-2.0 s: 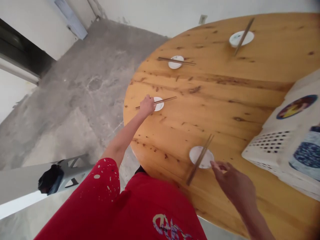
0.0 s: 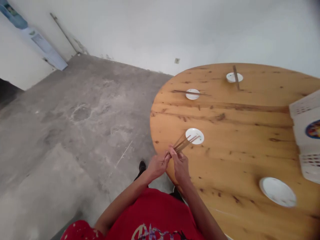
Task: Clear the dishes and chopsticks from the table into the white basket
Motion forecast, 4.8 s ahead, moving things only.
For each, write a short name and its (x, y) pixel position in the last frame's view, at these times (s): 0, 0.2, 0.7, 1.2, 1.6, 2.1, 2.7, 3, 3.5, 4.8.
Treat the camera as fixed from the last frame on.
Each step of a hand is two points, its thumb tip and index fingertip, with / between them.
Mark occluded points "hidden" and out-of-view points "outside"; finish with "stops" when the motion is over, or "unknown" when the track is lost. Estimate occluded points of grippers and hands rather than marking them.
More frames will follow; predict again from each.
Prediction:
brown wooden chopsticks: (178, 148) (158, 140) (139, 123) (149, 97) (166, 83) (178, 84) (196, 79) (202, 75) (189, 89) (167, 164)
left hand: (170, 156)/(174, 156) (155, 150)/(159, 154) (129, 125)/(135, 129) (139, 105)/(139, 112) (163, 91)/(163, 93) (179, 92)/(177, 94) (177, 94)/(174, 97) (196, 85)/(194, 88) (237, 72)/(240, 75) (162, 159)/(167, 164)
right hand: (171, 148)/(169, 150) (154, 138)/(151, 143) (146, 117)/(146, 123) (146, 94)/(144, 101) (166, 91)/(162, 97) (182, 90)/(179, 96) (199, 80)/(191, 88) (201, 81)/(195, 90) (188, 91)/(181, 99) (169, 158)/(170, 158)

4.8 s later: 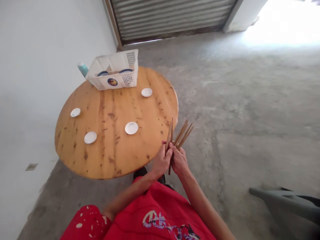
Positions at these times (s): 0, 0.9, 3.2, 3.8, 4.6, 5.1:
brown wooden chopsticks: (178, 143) (194, 107) (126, 49) (126, 74) (129, 70) hidden
right hand: (169, 143)/(167, 143) (190, 108)/(185, 111) (127, 55)/(131, 55) (131, 75)/(132, 76) (129, 69)/(131, 65) (143, 68)/(143, 72)

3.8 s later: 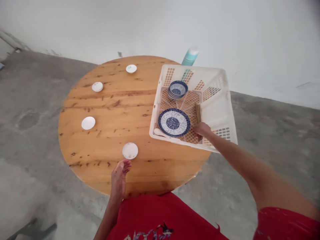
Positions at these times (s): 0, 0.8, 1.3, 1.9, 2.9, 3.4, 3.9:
left hand: (124, 163)/(127, 161) (120, 164)/(123, 163) (112, 189)/(118, 186) (66, 217)/(78, 210) (41, 170)/(52, 170) (55, 147)/(61, 151) (55, 123)/(59, 126)
right hand: (195, 129)/(195, 130) (200, 126)/(205, 131) (160, 150)/(160, 148) (119, 201)/(123, 198) (82, 165)/(88, 167) (86, 150)/(93, 152) (77, 143)/(85, 147)

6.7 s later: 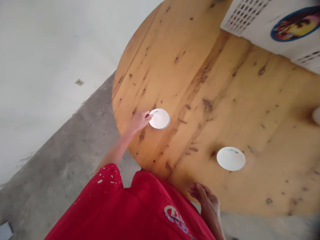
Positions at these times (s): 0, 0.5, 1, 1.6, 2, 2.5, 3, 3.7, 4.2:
small white saucer: (317, 115) (317, 115) (317, 115) (317, 115) (317, 115) (317, 115) (317, 115) (246, 136) (206, 147)
small white saucer: (231, 159) (231, 159) (231, 159) (230, 156) (218, 152) (209, 152) (198, 146) (202, 151) (204, 155)
small white saucer: (159, 118) (160, 117) (158, 117) (165, 121) (199, 146) (203, 149) hidden hidden hidden
right hand: (196, 183)/(194, 184) (202, 183)/(198, 183) (303, 161)/(291, 164) (240, 159)/(234, 159) (232, 158)/(224, 158) (222, 157)/(217, 161) (217, 149)/(216, 142) unknown

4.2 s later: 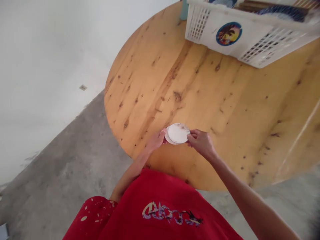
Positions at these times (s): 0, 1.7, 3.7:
small white saucer: (178, 133) (207, 197) outside
left hand: (165, 130)/(168, 139) (200, 190)/(198, 183) outside
right hand: (189, 137)/(186, 136) (213, 201)/(207, 190) unknown

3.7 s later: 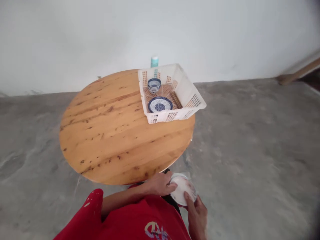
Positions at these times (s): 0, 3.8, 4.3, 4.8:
small white saucer: (182, 189) (169, 85) stops
left hand: (175, 186)/(172, 181) (156, 106)/(157, 105) (156, 108)/(154, 108) unknown

